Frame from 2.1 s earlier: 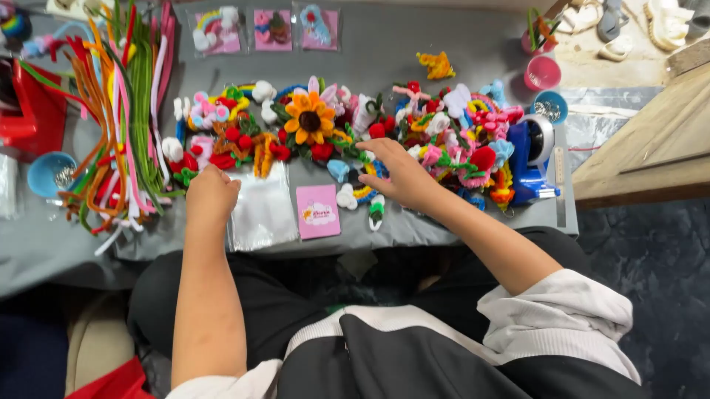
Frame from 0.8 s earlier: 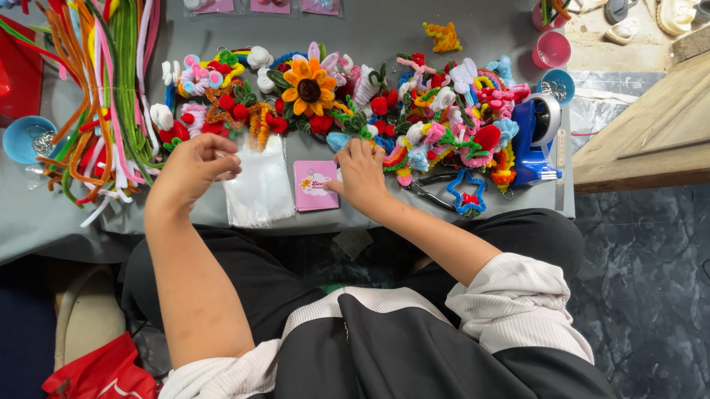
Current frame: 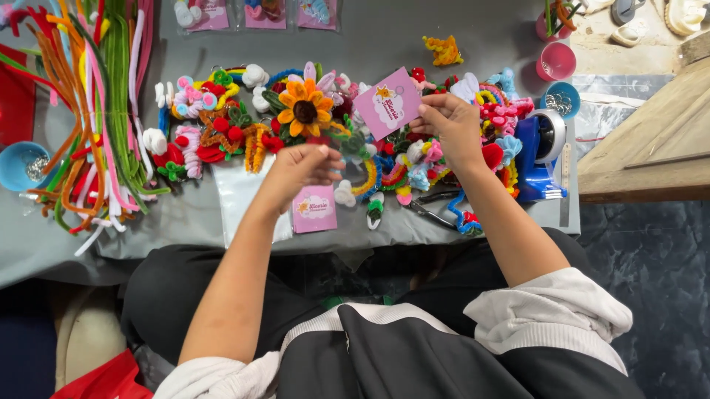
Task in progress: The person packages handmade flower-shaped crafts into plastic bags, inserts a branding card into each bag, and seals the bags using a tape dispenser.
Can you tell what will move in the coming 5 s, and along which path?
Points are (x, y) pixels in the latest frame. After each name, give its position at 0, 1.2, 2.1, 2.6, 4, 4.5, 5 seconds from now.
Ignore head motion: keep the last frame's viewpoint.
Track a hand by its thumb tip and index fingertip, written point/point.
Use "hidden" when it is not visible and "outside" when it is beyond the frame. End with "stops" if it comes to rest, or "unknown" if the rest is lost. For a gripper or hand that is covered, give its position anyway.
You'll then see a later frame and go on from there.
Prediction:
pink branding card: (388, 103) (374, 152) (367, 175) (362, 186) (355, 202) (338, 184) (331, 172)
clear plastic bag: (342, 152) (360, 180) (359, 193) (360, 195) (357, 195) (342, 174) (333, 161)
left hand: (325, 150)/(336, 155) (346, 163)/(345, 164) (356, 185)/(355, 183) (346, 188)/(346, 184) (351, 188)/(351, 185) (328, 169)/(332, 166) (318, 158)/(321, 159)
right hand: (423, 107)/(423, 100) (401, 144)/(398, 135) (386, 172)/(379, 153) (387, 180)/(377, 163) (377, 188)/(363, 180) (498, 83)/(487, 67) (471, 69)/(470, 58)

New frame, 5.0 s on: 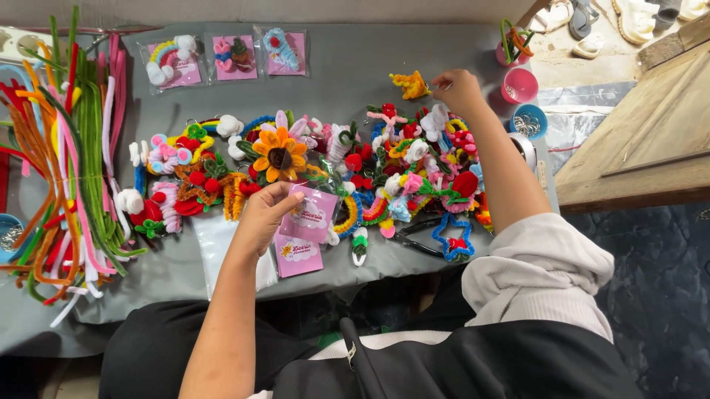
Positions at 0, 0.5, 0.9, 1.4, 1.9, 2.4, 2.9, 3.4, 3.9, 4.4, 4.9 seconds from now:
pink branding card: (308, 214) (306, 201) (306, 190) (337, 190) (348, 195) (345, 201) (353, 210) (347, 206) (343, 196) stops
clear plastic bag: (312, 201) (307, 187) (306, 174) (341, 175) (349, 178) (349, 183) (355, 192) (349, 190) (346, 180) stops
yellow-orange pipe-cleaner flower keychain: (412, 85) (409, 79) (399, 114) (368, 173) (365, 171) (366, 190) (361, 192) (358, 194) (351, 181) (357, 182) (356, 187)
left hand: (299, 197)/(301, 197) (295, 188)/(297, 181) (288, 174)/(251, 131) (342, 180)/(344, 173) (351, 189)/(351, 192) (344, 189)/(345, 191) (356, 204)/(359, 191) (349, 190)/(353, 194) (341, 183)/(342, 187) (344, 191)/(345, 194) (345, 189)/(343, 195)
right hand: (436, 95)/(434, 84) (423, 91)/(427, 90) (430, 112)/(429, 125) (396, 160)/(405, 174) (381, 162)/(379, 155) (382, 173)/(374, 175) (375, 179)/(364, 179) (373, 179)/(361, 178) (371, 186)/(362, 179) (369, 184)/(371, 179) (368, 187)/(369, 181)

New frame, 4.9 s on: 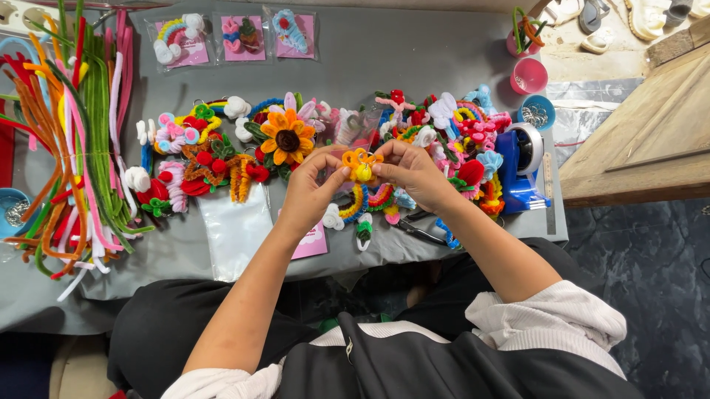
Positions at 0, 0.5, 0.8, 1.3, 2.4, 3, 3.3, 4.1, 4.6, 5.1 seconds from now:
pink branding card: (348, 175) (350, 179) (350, 186) (351, 185) (350, 188) (349, 186) (349, 185) (351, 190) (355, 211) (358, 207)
clear plastic bag: (353, 158) (354, 162) (355, 168) (355, 168) (355, 168) (355, 169) (354, 169) (355, 175) (361, 197) (365, 194)
yellow-orange pipe-cleaner flower keychain: (361, 166) (362, 164) (364, 178) (365, 184) (366, 181) (369, 182) (366, 176) (375, 176) (422, 130) (425, 133)
left hand: (349, 168)/(346, 174) (348, 170)/(347, 177) (358, 174)/(361, 173) (359, 183)/(357, 183) (354, 171)/(356, 176) (356, 176)/(356, 176) (348, 173)/(348, 176) (349, 170)/(355, 168) (351, 184)/(339, 152) (357, 188)/(353, 164)
right hand: (373, 167)/(373, 162) (371, 168)/(368, 150) (371, 178)/(360, 160) (370, 180)/(366, 171) (377, 175)/(373, 166) (378, 174)/(372, 169) (376, 170)/(368, 154) (385, 159)/(376, 158) (456, 102)/(448, 96) (453, 102)/(450, 95)

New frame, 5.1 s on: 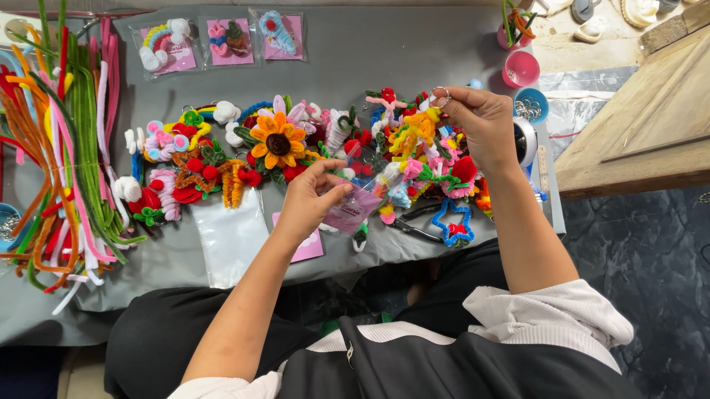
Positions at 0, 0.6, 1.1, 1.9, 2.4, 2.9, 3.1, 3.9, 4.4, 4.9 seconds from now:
pink branding card: (352, 207) (352, 207) (352, 210) (346, 216) (339, 211) (334, 208) (338, 212) (326, 217) (327, 209) (327, 201)
clear plastic bag: (358, 194) (359, 195) (357, 198) (351, 204) (345, 201) (341, 199) (343, 201) (332, 204) (341, 152) (341, 166)
yellow-orange pipe-cleaner flower keychain: (416, 131) (405, 143) (392, 155) (375, 171) (367, 167) (370, 172) (371, 171) (380, 148) (370, 150) (364, 155)
left hand: (350, 188)/(345, 164) (351, 189)/(348, 167) (346, 182)/(353, 177) (347, 181)/(347, 178) (338, 175)/(343, 178) (336, 173)/(341, 174) (336, 175)/(341, 173) (311, 174)/(325, 159) (356, 173)/(333, 150) (349, 170)/(346, 167)
right hand: (442, 99)/(439, 92) (423, 114)/(421, 106) (406, 130)/(404, 122) (393, 138)/(387, 132) (390, 140)/(385, 133) (390, 142)/(385, 138) (392, 142)/(386, 139) (407, 127)/(402, 125) (400, 128)/(391, 130) (391, 138)/(380, 139)

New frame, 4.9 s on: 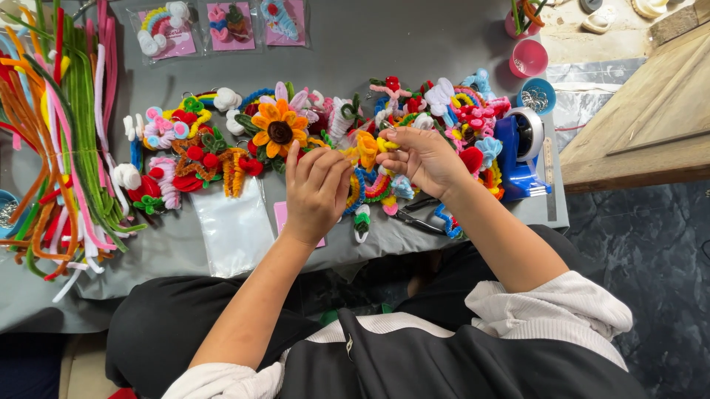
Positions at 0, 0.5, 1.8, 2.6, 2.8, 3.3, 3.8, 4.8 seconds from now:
pink branding card: (329, 196) (330, 187) (334, 198) (340, 204) (338, 205) (337, 209) (334, 209) (332, 217)
clear plastic bag: (344, 161) (327, 170) (336, 185) (344, 191) (342, 193) (343, 196) (341, 197) (339, 204)
yellow-orange pipe-cleaner flower keychain: (367, 150) (402, 124) (389, 129) (369, 142) (372, 154) (365, 167) (362, 170) (359, 176)
left hand: (351, 165)/(349, 161) (307, 153)/(305, 119) (319, 157)/(330, 148) (337, 160)/(345, 163) (333, 159)/(341, 161) (346, 165)/(356, 170) (345, 163)/(354, 167) (341, 161)/(349, 166)
right hand: (394, 132)/(384, 133) (439, 99)/(432, 99) (419, 100)/(420, 96) (396, 117)/(396, 112) (399, 122)/(396, 119) (387, 136)/(383, 136) (375, 151)/(373, 145) (373, 152)/(376, 147)

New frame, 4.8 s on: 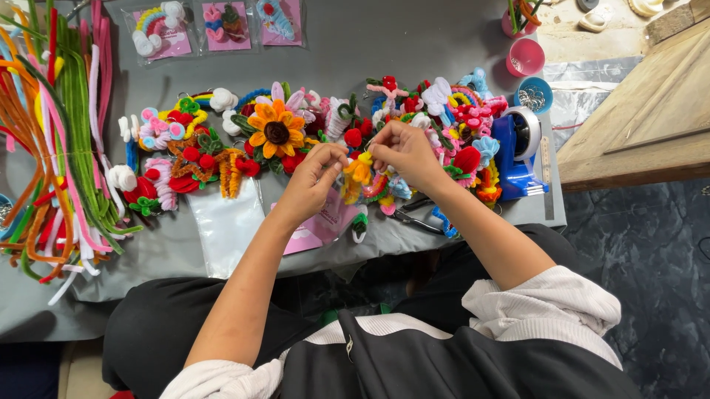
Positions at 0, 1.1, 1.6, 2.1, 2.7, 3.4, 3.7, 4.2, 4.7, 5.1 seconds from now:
pink branding card: (331, 216) (332, 212) (327, 209) (322, 217) (313, 225) (331, 203) (329, 207) (337, 206) (317, 216) (321, 181)
clear plastic bag: (337, 203) (339, 200) (334, 198) (330, 205) (323, 212) (335, 192) (333, 195) (341, 193) (328, 199) (329, 170)
yellow-orange pipe-cleaner flower keychain: (357, 175) (357, 176) (351, 175) (347, 180) (341, 186) (348, 167) (347, 175) (352, 179) (337, 186) (339, 156)
left hand: (339, 160)/(347, 165) (340, 164)/(347, 168) (339, 166)/(347, 169) (333, 161)/(341, 164) (332, 160)/(340, 163) (326, 156)/(333, 159) (323, 156)/(330, 159) (340, 169)/(349, 173) (334, 157)/(342, 159) (277, 147)/(247, 117)
right hand: (371, 151)/(374, 145) (375, 159)/(368, 154) (369, 160)/(364, 157) (370, 170)/(360, 168) (357, 164)/(354, 159) (366, 155)/(368, 150) (367, 162)/(372, 161) (370, 161)/(362, 159) (346, 197)/(343, 178) (367, 158)/(363, 151)

